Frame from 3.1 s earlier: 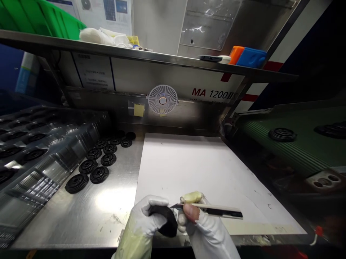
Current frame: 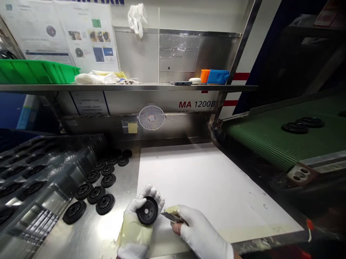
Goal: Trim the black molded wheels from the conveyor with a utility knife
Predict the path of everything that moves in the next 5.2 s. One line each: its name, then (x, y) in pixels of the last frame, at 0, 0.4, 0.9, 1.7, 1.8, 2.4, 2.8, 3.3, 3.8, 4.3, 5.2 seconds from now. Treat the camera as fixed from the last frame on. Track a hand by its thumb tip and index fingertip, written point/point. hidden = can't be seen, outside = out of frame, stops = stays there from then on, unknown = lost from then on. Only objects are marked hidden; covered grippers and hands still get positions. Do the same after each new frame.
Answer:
utility knife: (174, 218) (177, 215) (167, 223) (158, 218) (160, 215) (162, 214) (159, 223) (157, 225) (156, 227) (157, 227) (163, 223)
black molded wheel: (147, 210) (173, 230) (161, 237) (141, 229) (142, 224) (148, 223) (149, 219) (150, 220) (151, 220) (151, 222) (155, 222)
left hand: (147, 196)/(149, 186) (160, 198)/(160, 190) (153, 199)/(154, 192) (144, 201)/(148, 186) (143, 197)/(145, 187) (147, 197)/(149, 187) (148, 197)/(150, 186) (149, 194)/(148, 188) (150, 196)/(148, 190) (150, 200)/(147, 192) (153, 201)/(151, 190)
right hand: (177, 225)/(172, 227) (178, 214)/(181, 226) (169, 220)/(170, 230) (162, 218)/(158, 220) (162, 218)/(159, 221) (166, 218)/(162, 221) (163, 224)/(160, 230) (161, 225)/(158, 231) (162, 229)/(158, 235) (162, 229)/(159, 236) (166, 227)/(164, 232)

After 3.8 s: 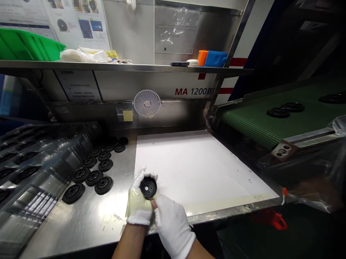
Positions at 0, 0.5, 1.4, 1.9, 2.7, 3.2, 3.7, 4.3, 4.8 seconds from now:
utility knife: (153, 201) (154, 201) (160, 198) (159, 200) (214, 195) (231, 210) (218, 210) (195, 209) (192, 207)
black molded wheel: (148, 187) (149, 188) (150, 189) (149, 191) (163, 193) (166, 198) (155, 200) (149, 204) (151, 207)
left hand: (147, 175)/(145, 171) (147, 178)/(144, 172) (150, 179)/(148, 170) (147, 177)/(148, 173) (150, 173)/(160, 168) (160, 177)/(164, 172) (151, 177)/(150, 175) (144, 187)/(145, 179) (147, 190)/(148, 183)
right hand: (159, 202)/(155, 207) (159, 202)/(156, 208) (163, 200)/(160, 205) (163, 201)/(159, 206) (213, 199)/(207, 187) (228, 203)/(218, 195) unknown

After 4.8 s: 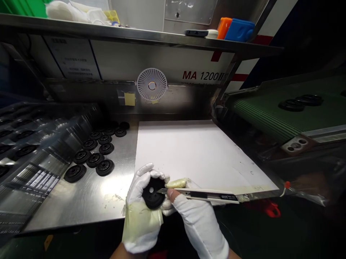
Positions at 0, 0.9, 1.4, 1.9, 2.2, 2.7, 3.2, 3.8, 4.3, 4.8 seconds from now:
utility knife: (199, 195) (199, 196) (201, 198) (203, 184) (204, 191) (204, 196) (210, 182) (213, 202) outside (290, 93)
black molded wheel: (154, 192) (154, 193) (153, 193) (157, 191) (159, 190) (160, 192) (161, 199) (157, 195) hidden hidden
right hand: (170, 187)/(169, 187) (168, 189)/(171, 191) (168, 187)/(168, 190) (184, 177)/(181, 178) (179, 181)/(177, 181) (179, 187)/(177, 187) (189, 179)/(185, 187) (188, 209)/(182, 207) outside (291, 96)/(293, 98)

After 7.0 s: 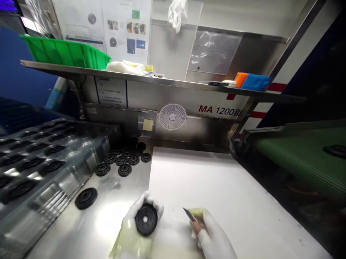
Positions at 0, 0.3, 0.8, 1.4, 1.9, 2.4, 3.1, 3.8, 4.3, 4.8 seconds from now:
utility knife: (192, 219) (182, 223) (182, 225) (178, 224) (180, 221) (183, 222) (176, 225) (179, 226) (179, 228) (180, 242)
black molded wheel: (146, 219) (154, 216) (161, 208) (159, 207) (158, 209) (159, 210) (157, 208) (159, 211) (157, 212) (155, 221)
left hand: (146, 197)/(146, 194) (165, 199)/(165, 195) (173, 195)/(170, 187) (172, 197)/(168, 189) (170, 194)/(168, 192) (174, 203)/(169, 193) (164, 198)/(162, 190) (169, 197)/(170, 191) (167, 201)/(169, 190) (167, 213)/(170, 200)
right hand: (195, 222)/(187, 220) (186, 222)/(186, 235) (185, 227)/(183, 236) (182, 228)/(179, 233) (184, 225)/(180, 225) (185, 226)/(184, 233) (179, 229)/(177, 234) (182, 230)/(178, 228) (182, 234)/(178, 237) (185, 248)/(181, 252)

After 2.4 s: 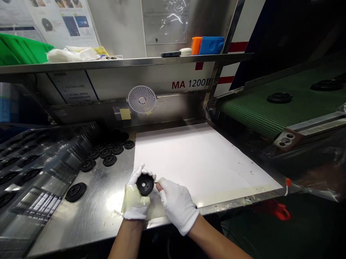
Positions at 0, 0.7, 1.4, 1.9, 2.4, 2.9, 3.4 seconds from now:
utility knife: (157, 184) (152, 188) (155, 188) (155, 189) (154, 198) (177, 249) (171, 226)
black molded wheel: (145, 183) (142, 182) (145, 184) (143, 185) (141, 195) outside (161, 218)
left hand: (145, 172)/(142, 166) (137, 172)/(135, 166) (141, 170)/(143, 165) (140, 173)/(142, 165) (138, 181)/(142, 171) (157, 235)/(161, 207) (159, 199)/(163, 183)
right hand: (159, 187)/(159, 191) (154, 190)/(154, 194) (158, 190)/(156, 190) (157, 193)/(156, 196) (158, 200)/(156, 204) (185, 257)/outside (177, 228)/(174, 233)

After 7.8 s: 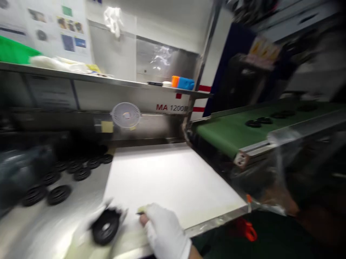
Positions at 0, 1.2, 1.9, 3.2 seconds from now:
utility knife: (142, 214) (131, 228) (132, 229) (125, 241)
right hand: (144, 221)/(137, 217) (136, 228)/(133, 235) (136, 233)/(132, 237) (131, 243)/(127, 249)

